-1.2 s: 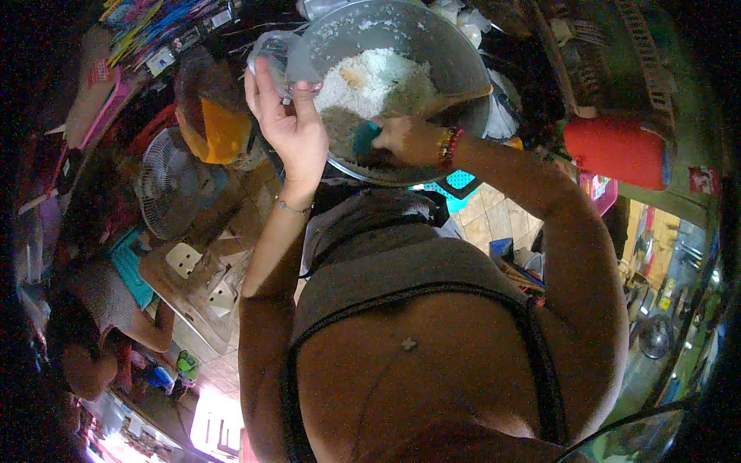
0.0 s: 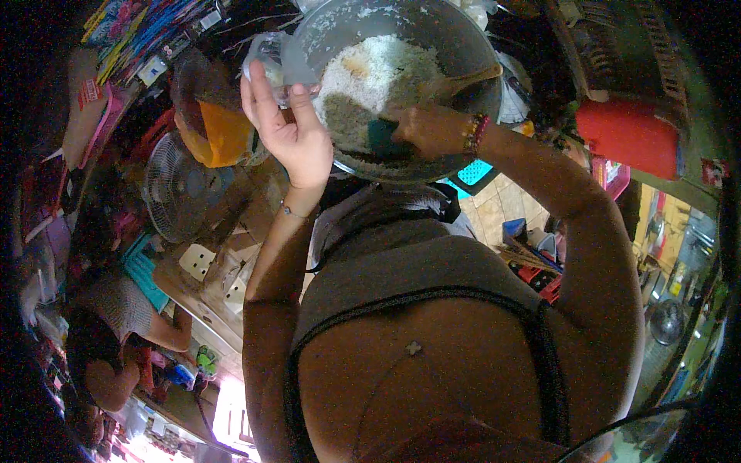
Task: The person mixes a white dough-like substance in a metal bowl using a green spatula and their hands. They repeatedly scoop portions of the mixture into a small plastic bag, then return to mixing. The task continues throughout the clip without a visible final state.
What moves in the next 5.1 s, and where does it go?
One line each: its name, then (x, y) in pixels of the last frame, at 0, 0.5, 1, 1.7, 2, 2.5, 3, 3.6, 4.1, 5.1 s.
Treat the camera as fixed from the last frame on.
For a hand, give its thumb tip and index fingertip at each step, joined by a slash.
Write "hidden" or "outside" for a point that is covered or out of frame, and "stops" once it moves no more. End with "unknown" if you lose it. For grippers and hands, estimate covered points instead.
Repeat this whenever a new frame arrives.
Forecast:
small clear plastic bag: (278, 64) (285, 62) (284, 64) (276, 67) (272, 67) (270, 66) (267, 64) (254, 60) (223, 88) (276, 56)
teal plastic scoop cup: (383, 137) (382, 89) (365, 124) (344, 117) (337, 117) (348, 90) (330, 112) (356, 30) (249, 16) (390, 46)
left hand: (296, 85)/(255, 63) (301, 82)/(263, 57) (302, 86)/(263, 61) (292, 88)/(250, 66) (285, 88)/(243, 69) (278, 90)/(240, 70) (281, 89)/(242, 68) (240, 88)/(213, 33) (198, 102)/(157, 52) (295, 89)/(257, 55)
right hand: (414, 145)/(398, 135) (401, 108)/(395, 97) (367, 143)/(377, 134) (342, 113)/(351, 102) (333, 114)/(340, 102) (349, 95)/(349, 86) (334, 115)/(335, 107) (405, 34)/(413, 44) (305, 17)/(329, 23) (397, 68)/(397, 59)

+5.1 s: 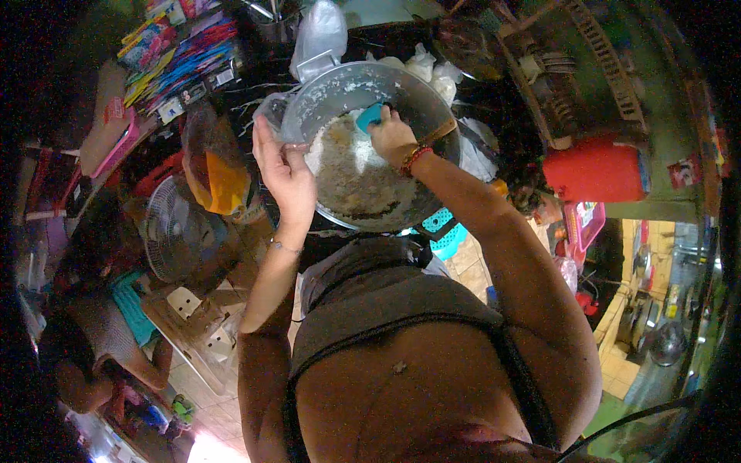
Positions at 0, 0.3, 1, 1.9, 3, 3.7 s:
small clear plastic bag: (276, 119) (275, 122) (274, 119) (281, 120) (259, 151) (206, 186)
teal plastic scoop cup: (370, 118) (354, 128) (330, 151) (341, 117) (334, 129) (285, 108)
left hand: (288, 149)/(262, 116) (283, 150)/(260, 119) (286, 148)/(262, 117) (285, 144)/(262, 115) (252, 176)/(223, 130) (206, 213)/(174, 173)
right hand: (375, 139)/(376, 130) (357, 145)/(364, 136) (338, 143)/(337, 142) (333, 134)/(339, 126) (370, 112)/(379, 114) (326, 96)/(321, 99)

